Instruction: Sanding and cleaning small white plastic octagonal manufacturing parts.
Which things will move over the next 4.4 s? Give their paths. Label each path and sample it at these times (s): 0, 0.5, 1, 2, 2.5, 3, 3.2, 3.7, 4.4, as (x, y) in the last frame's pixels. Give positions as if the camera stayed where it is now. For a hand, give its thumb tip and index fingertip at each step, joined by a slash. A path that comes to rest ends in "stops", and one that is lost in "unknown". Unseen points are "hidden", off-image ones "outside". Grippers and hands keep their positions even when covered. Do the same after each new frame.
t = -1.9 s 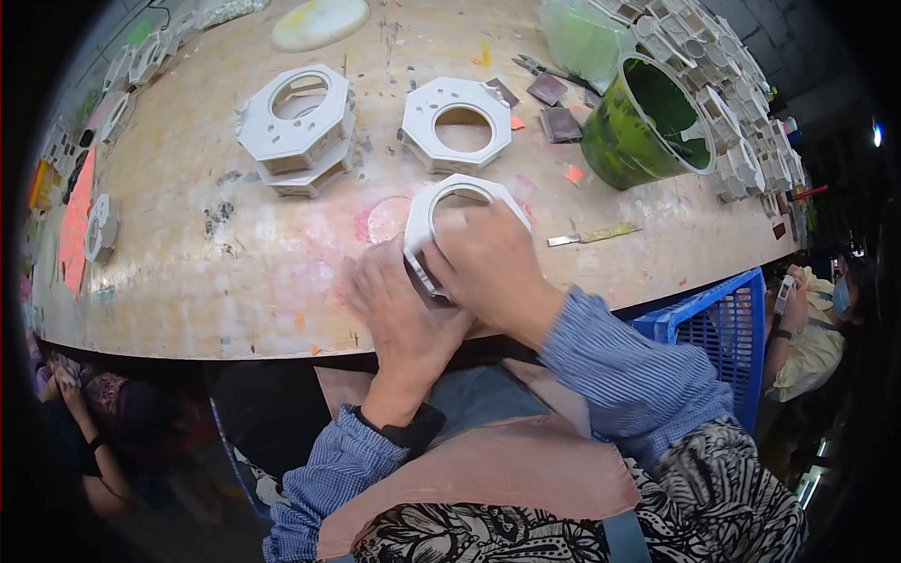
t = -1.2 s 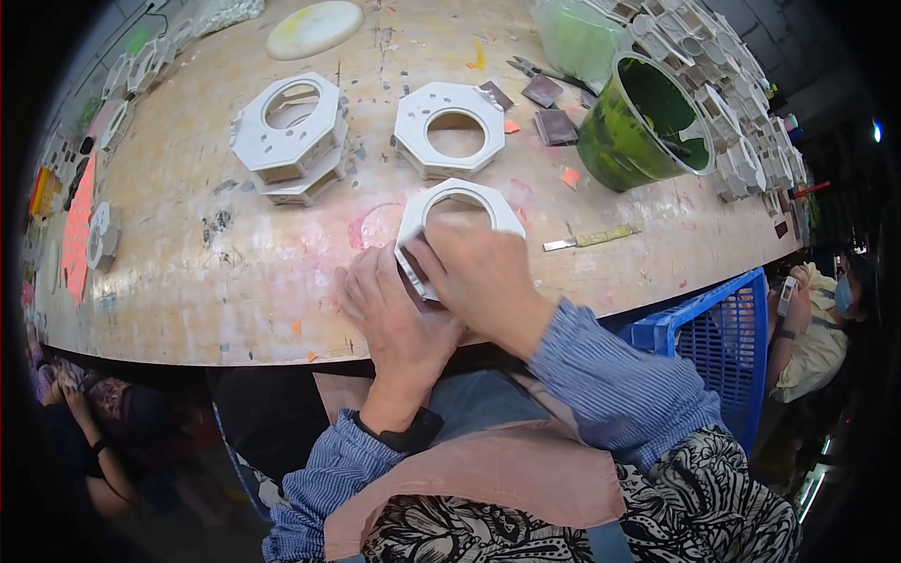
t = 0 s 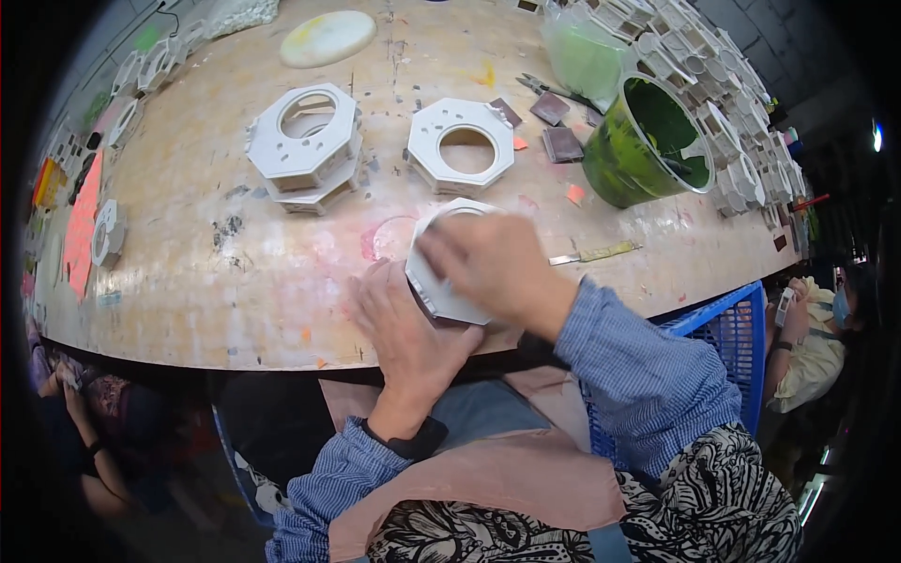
white octagonal plastic housing: (459, 262) (464, 264) (466, 263) (461, 260) (492, 249) (485, 240) (484, 238) (495, 241) (469, 247)
folded brown sandpaper: (427, 253) (438, 209) (440, 226) (427, 245) (491, 226) (558, 225) (553, 227) (551, 246) (469, 297)
left hand: (467, 322)/(403, 260) (471, 320)/(403, 258) (473, 317)/(405, 256) (469, 315)/(405, 255) (501, 309)/(421, 253) (509, 292)/(434, 237) (509, 290)/(434, 237) (499, 299)/(417, 247) (468, 311)/(402, 255)
right hand: (423, 244)/(447, 245) (432, 202)/(459, 207) (427, 229)/(449, 227) (428, 239)/(452, 241) (483, 209)/(483, 204) (565, 211)/(559, 192) (560, 217)/(554, 197) (539, 230)/(531, 223) (462, 285)/(477, 283)

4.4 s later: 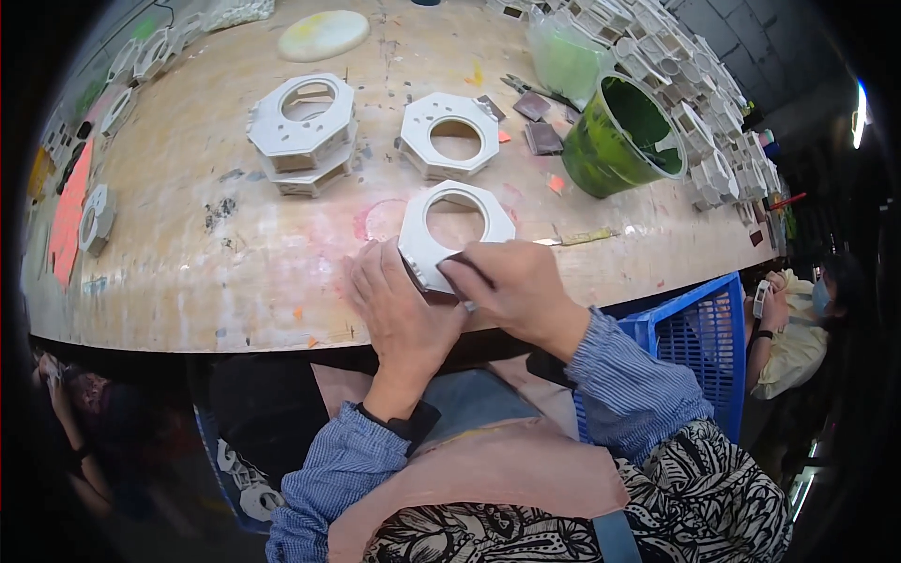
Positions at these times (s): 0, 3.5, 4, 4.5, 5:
folded brown sandpaper: (459, 274) hidden hidden hidden (628, 158)
left hand: (455, 294)/(395, 236) outside outside outside outside

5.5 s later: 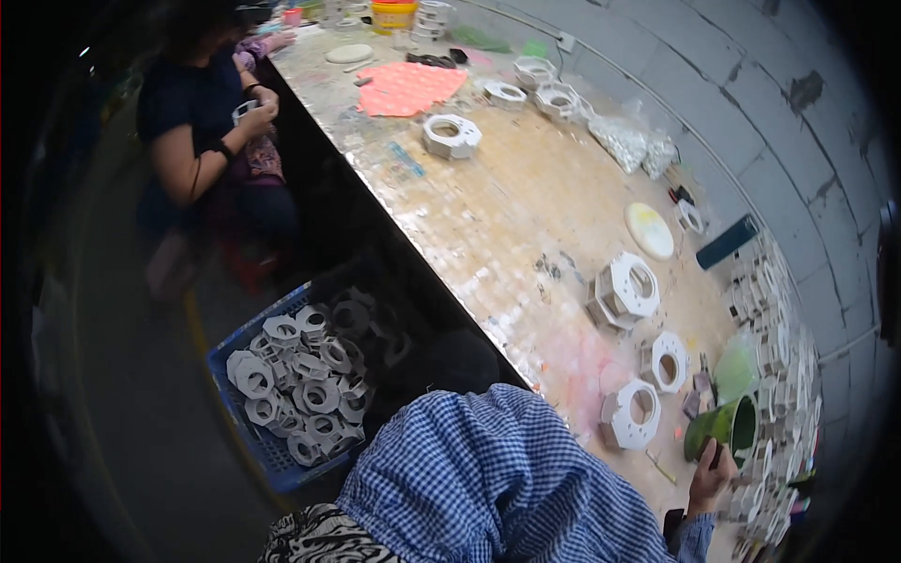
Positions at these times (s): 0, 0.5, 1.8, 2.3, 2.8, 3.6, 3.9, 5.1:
folded brown sandpaper: (715, 455) (773, 445) (705, 451) (628, 436) (626, 429) (614, 400) (612, 386) (611, 396)
right hand: (713, 442)/(710, 456) (772, 436)/(773, 431) (705, 441)/(699, 444) (626, 431)/(624, 436) (630, 426)/(630, 433) (612, 400)/(621, 408) (611, 383)/(618, 396) (616, 386)/(618, 402)

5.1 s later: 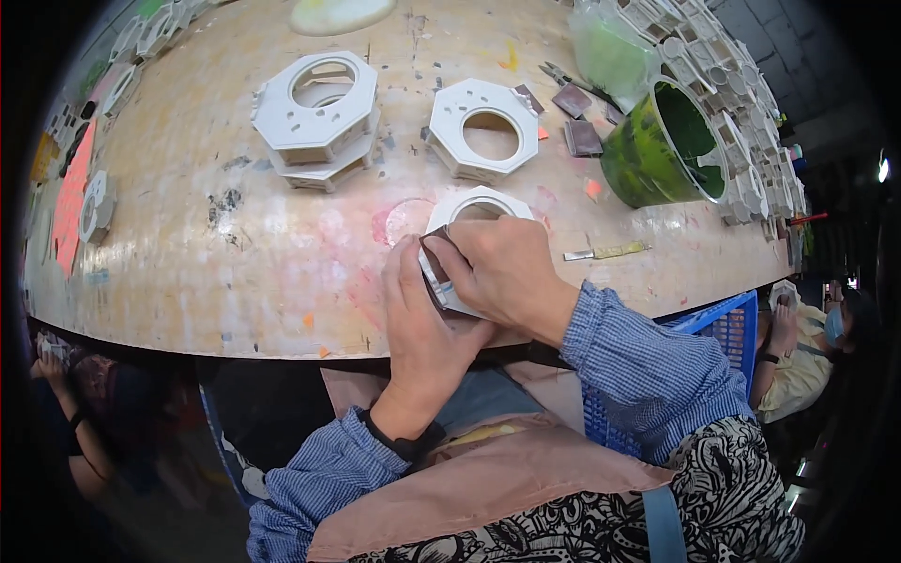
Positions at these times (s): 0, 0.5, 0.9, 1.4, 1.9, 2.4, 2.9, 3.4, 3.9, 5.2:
white octagonal plastic housing: (473, 246) (479, 260) (448, 265) (507, 241) (507, 247) (453, 249) (441, 275) (444, 277) (444, 280) (454, 279)
folded brown sandpaper: (438, 253) (462, 214) (415, 250) (538, 154) (554, 207) (523, 254) (526, 271) (506, 262) (523, 276) (458, 218)
left hand: (479, 313)/(415, 237) (480, 321)/(418, 242) (502, 313)/(421, 239) (509, 301)/(450, 231) (512, 304)/(455, 235) (419, 284)/(394, 202) (432, 277)/(384, 215) (420, 280)/(379, 216) (423, 286)/(388, 231) (447, 287)/(397, 229)
right hand: (429, 238)/(459, 246) (451, 205)/(477, 213) (416, 244)/(437, 247) (541, 143)/(550, 147) (544, 200)/(542, 181) (514, 243)/(527, 247) (520, 258)/(511, 271) (492, 252)/(495, 270) (509, 273)/(516, 286) (460, 234)/(474, 221)

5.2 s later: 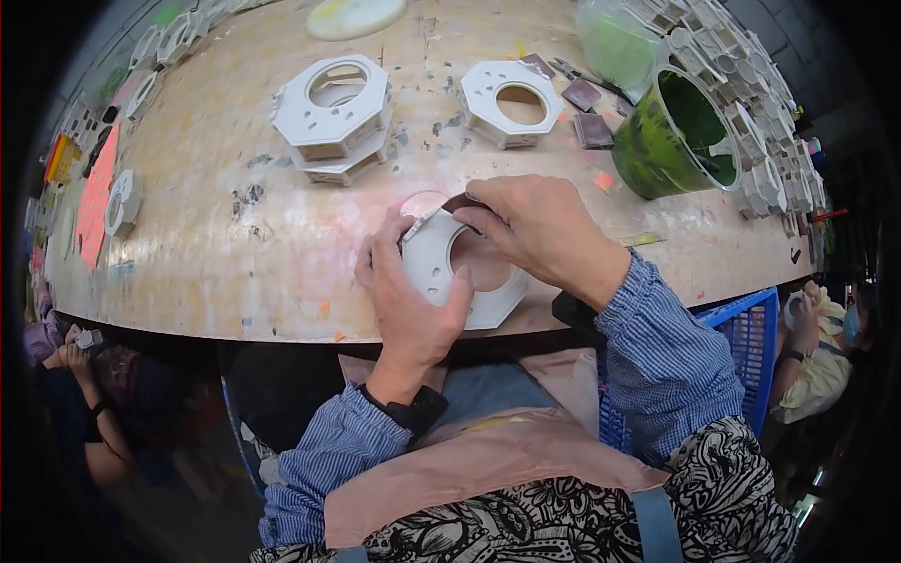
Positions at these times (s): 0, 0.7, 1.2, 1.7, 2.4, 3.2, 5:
white octagonal plastic housing: (462, 265) (497, 263) (463, 248) (481, 262) (459, 263) (442, 269) (453, 260)
folded brown sandpaper: (465, 205) (486, 227) (449, 245) (482, 240) hidden hidden (508, 268)
left hand: (457, 274)/(408, 217) (489, 264)/(426, 209) (469, 242)/(404, 197) (480, 260)/(404, 209) (462, 268)/(383, 206) (451, 269)/(375, 204) (442, 269)/(403, 213)
right hand: (466, 220)/(480, 209) (498, 233)/(494, 220) (463, 242)/(453, 228) (482, 237)/(477, 227) (463, 240)/(463, 223) (449, 256)/(447, 242) (524, 265)/(534, 259)

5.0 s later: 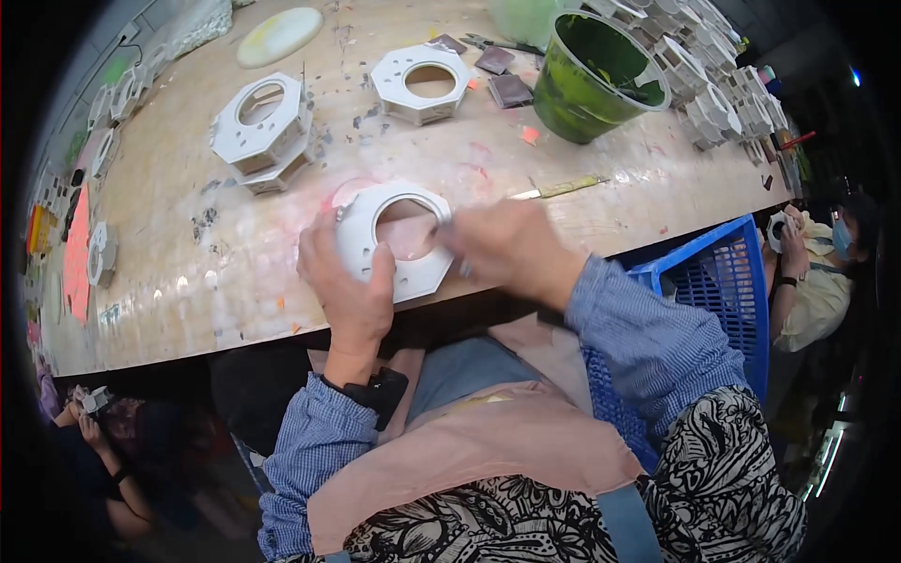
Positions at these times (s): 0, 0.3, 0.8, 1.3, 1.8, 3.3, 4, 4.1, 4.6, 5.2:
white octagonal plastic housing: (394, 241) (393, 245) (394, 248) (399, 245) (396, 248) (380, 254) stops
folded brown sandpaper: (445, 236) (453, 255) (451, 227) (491, 206) (406, 149) (454, 153) stops
yellow-handled craft knife: (563, 189) (563, 189) (563, 189) (563, 189) (563, 189) (483, 195) (482, 182) (482, 179) (483, 176) (492, 175)
left hand: (385, 251)/(339, 206) (381, 254)/(334, 208) (382, 255)/(336, 214) (384, 258)/(339, 215) (382, 260)/(337, 214) (358, 241)/(342, 192) (362, 227)/(345, 191) stops
right hand: (458, 230)/(469, 223) (447, 230)/(458, 242) (449, 222)/(462, 236) (483, 198)/(492, 204) (398, 155)/(414, 154) (464, 221)/(447, 210) (464, 202)/(446, 206) (461, 210)/(443, 212) (460, 209)/(443, 214) (471, 208)/(456, 216)

